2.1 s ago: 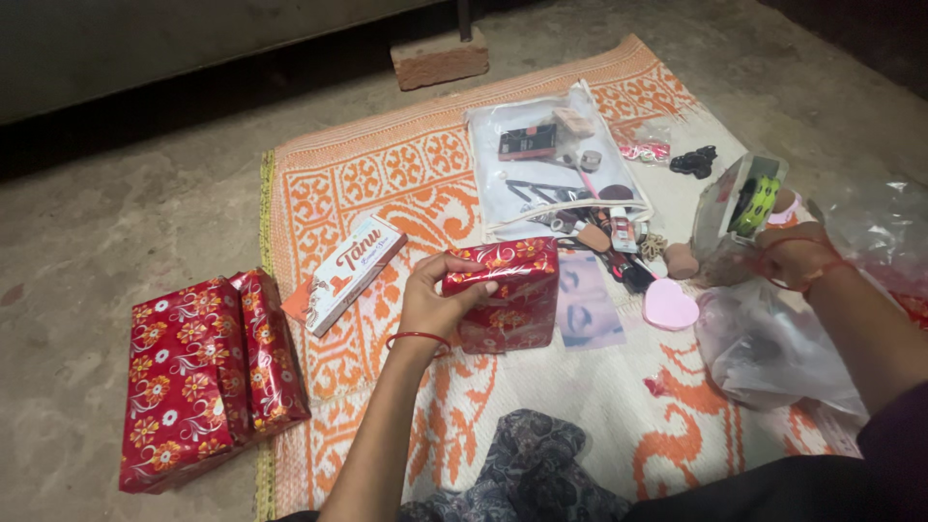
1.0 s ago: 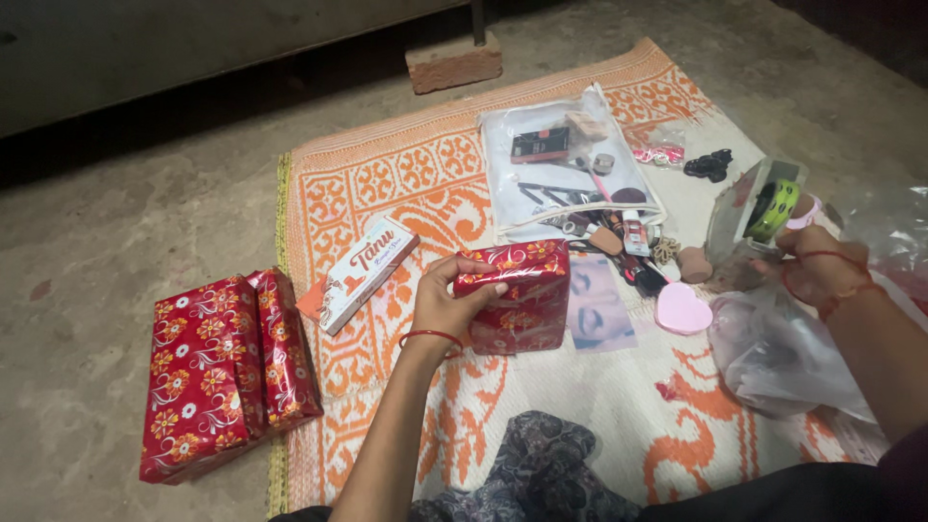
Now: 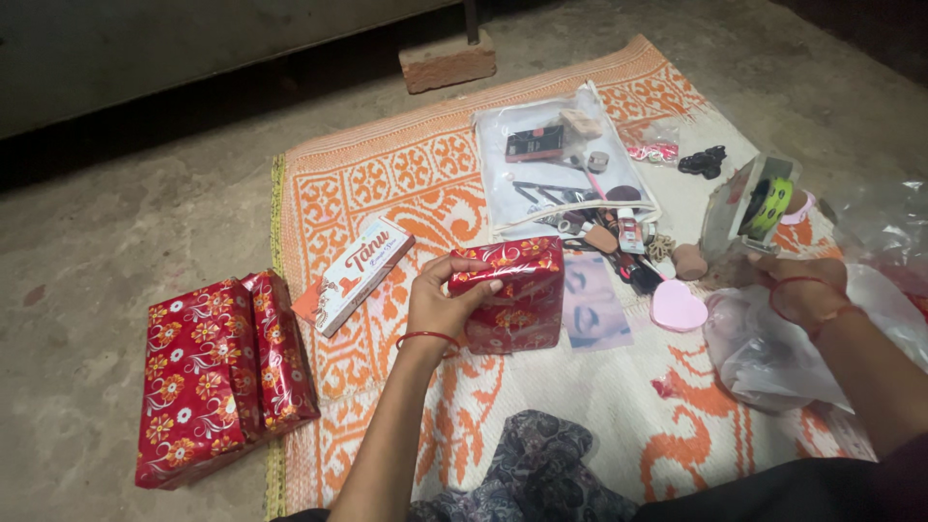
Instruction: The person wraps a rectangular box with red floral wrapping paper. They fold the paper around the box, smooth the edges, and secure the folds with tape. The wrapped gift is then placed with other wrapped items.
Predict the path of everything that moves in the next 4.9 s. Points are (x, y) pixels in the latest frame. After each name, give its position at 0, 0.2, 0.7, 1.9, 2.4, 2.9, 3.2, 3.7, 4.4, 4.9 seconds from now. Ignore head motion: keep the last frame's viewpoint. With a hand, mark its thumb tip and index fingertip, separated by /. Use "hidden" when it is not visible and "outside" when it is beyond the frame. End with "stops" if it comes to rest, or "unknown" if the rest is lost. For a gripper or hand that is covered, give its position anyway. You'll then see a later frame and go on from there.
left hand: (499, 289)/(486, 271) (499, 288)/(486, 270) (496, 287)/(484, 270) (496, 294)/(484, 276) (498, 298)/(485, 280) (500, 303)/(488, 281) (502, 303)/(490, 280) (500, 303)/(490, 281) (507, 310)/(493, 287) (508, 313)/(493, 288)
right hand: (759, 254)/(773, 239) (757, 255)/(770, 256) (752, 261)/(780, 270) (579, 249)/(565, 251) (518, 276)/(515, 276) (510, 276)/(521, 268) (506, 278)/(521, 270) (504, 279)/(528, 269) (507, 276)/(558, 241) (522, 264)/(581, 236)

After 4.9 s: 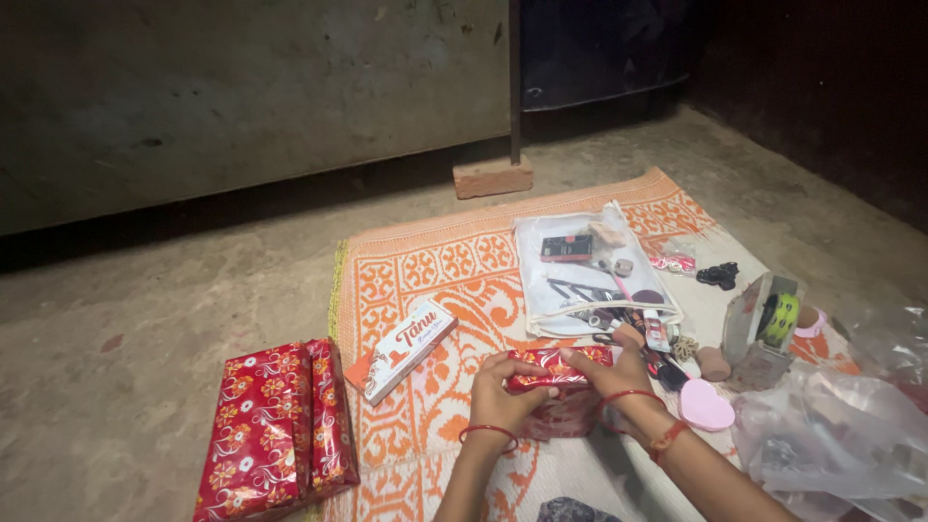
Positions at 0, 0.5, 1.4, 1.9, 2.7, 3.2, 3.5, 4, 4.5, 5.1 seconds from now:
box wrapped in red floral paper: (558, 391) (563, 391) (574, 401) (574, 400) (572, 393) (574, 396) (575, 388) (567, 390) (556, 390) (406, 355)
left hand: (555, 397)/(541, 373) (547, 399)/(541, 374) (535, 370)/(540, 359) (536, 367)/(541, 359) (538, 363)/(544, 353) (544, 376)/(545, 354) (557, 392)/(537, 349) (557, 359)/(551, 324) (566, 395)/(546, 348) (395, 332)/(356, 353)
right hand: (566, 353)/(618, 333) (595, 349)/(616, 353) (578, 378)/(599, 352) (586, 358)/(611, 341) (568, 370)/(603, 351) (563, 407)/(573, 369) (557, 433)/(583, 387) (561, 449)/(598, 401) (550, 458)/(592, 419) (405, 427)/(405, 429)

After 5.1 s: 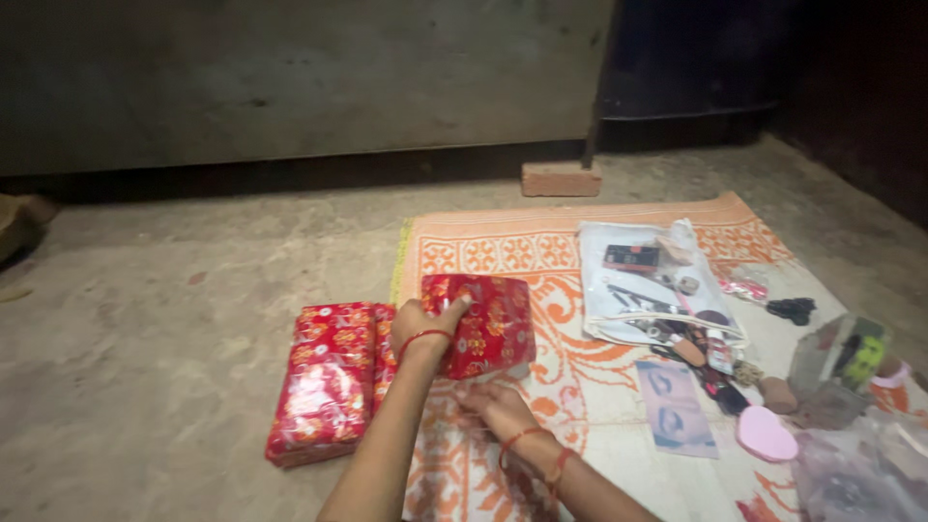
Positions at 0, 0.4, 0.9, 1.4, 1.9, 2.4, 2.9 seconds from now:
box wrapped in red floral paper: (480, 325) (352, 332) (327, 350) (320, 352) stops
left hand: (469, 303)/(428, 318) (333, 343)/(334, 353) (312, 372)/(328, 391) (312, 382)/(320, 401) (314, 384)/(323, 426) (405, 350)/(383, 376) (558, 332)/(515, 323)
right hand: (464, 395)/(462, 398) (385, 363)/(388, 343) (358, 376)/(376, 340) (356, 378)/(373, 340) (372, 379)/(379, 357) (490, 374)/(498, 354) (656, 371)/(667, 355)

